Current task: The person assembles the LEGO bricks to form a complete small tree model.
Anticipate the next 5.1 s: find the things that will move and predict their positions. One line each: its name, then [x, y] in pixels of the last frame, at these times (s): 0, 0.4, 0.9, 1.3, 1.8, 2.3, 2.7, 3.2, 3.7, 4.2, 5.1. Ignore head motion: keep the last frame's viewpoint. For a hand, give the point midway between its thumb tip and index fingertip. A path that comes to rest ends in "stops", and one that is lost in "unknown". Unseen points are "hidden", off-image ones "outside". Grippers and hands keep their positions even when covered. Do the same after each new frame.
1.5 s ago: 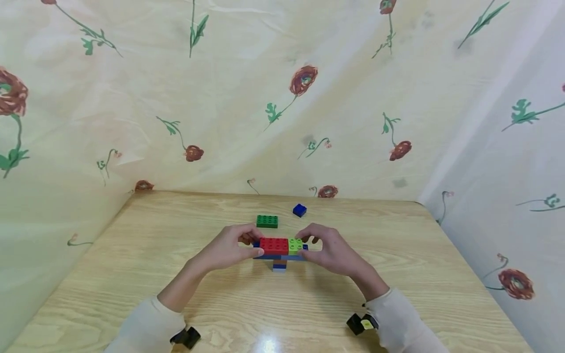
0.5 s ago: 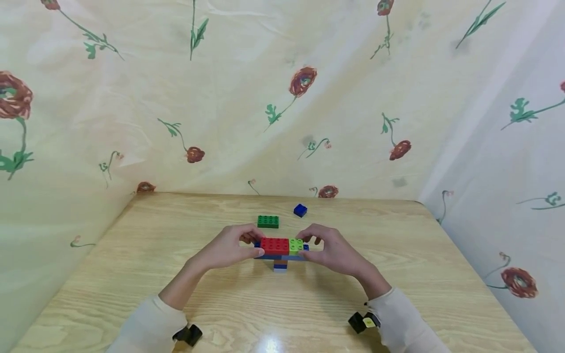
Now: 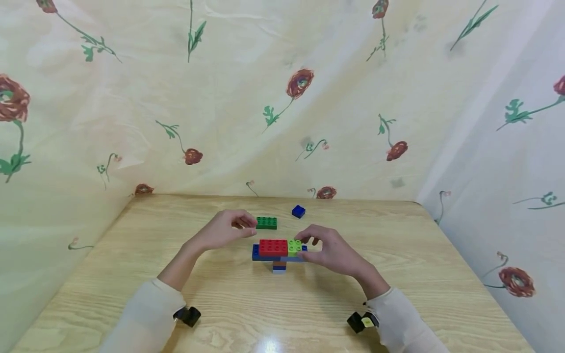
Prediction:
green rectangular LEGO brick: [267, 223] [267, 223] [267, 223] [267, 222] [267, 214] [273, 209] [279, 224] [282, 237] stops
left hand: [266, 229] [267, 220] [271, 221] [271, 222] [270, 215] [275, 211] [281, 224] [284, 237] stops
right hand: [305, 249] [305, 250] [305, 250] [305, 250] [305, 249] [305, 248] [306, 246] [306, 245] [306, 245] [302, 237] [303, 240]

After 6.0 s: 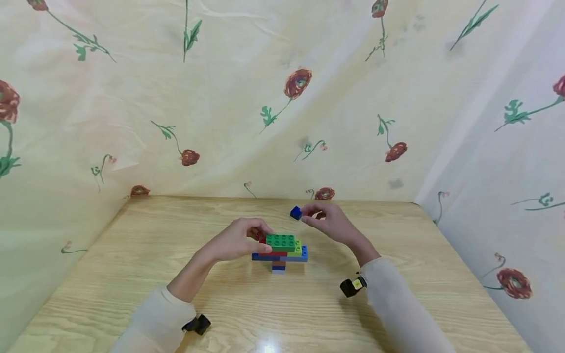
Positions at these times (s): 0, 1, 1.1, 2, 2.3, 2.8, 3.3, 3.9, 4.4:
small blue square LEGO brick: [296, 213] [296, 212] [295, 212] [298, 214] [297, 214] [289, 217] [284, 226] [283, 234] [281, 234]
left hand: [282, 243] [281, 242] [281, 242] [283, 241] [284, 240] [284, 239] [284, 239] [285, 237] [288, 232]
right hand: [310, 217] [307, 210] [307, 211] [310, 213] [308, 213] [299, 216] [297, 226] [295, 234] [294, 234]

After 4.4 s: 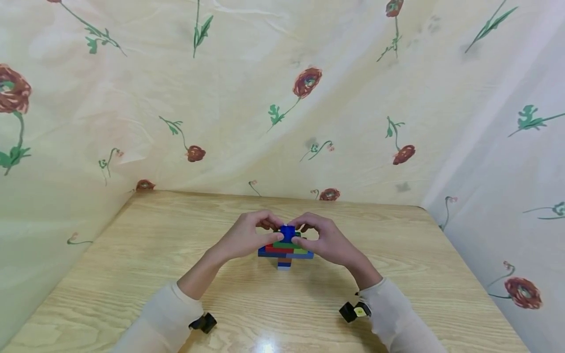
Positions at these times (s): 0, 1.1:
green rectangular LEGO brick: [285, 243] [286, 224]
small blue square LEGO brick: [287, 233] [287, 216]
multicolored LEGO tree model: [285, 254] [285, 241]
right hand: [299, 235] [302, 223]

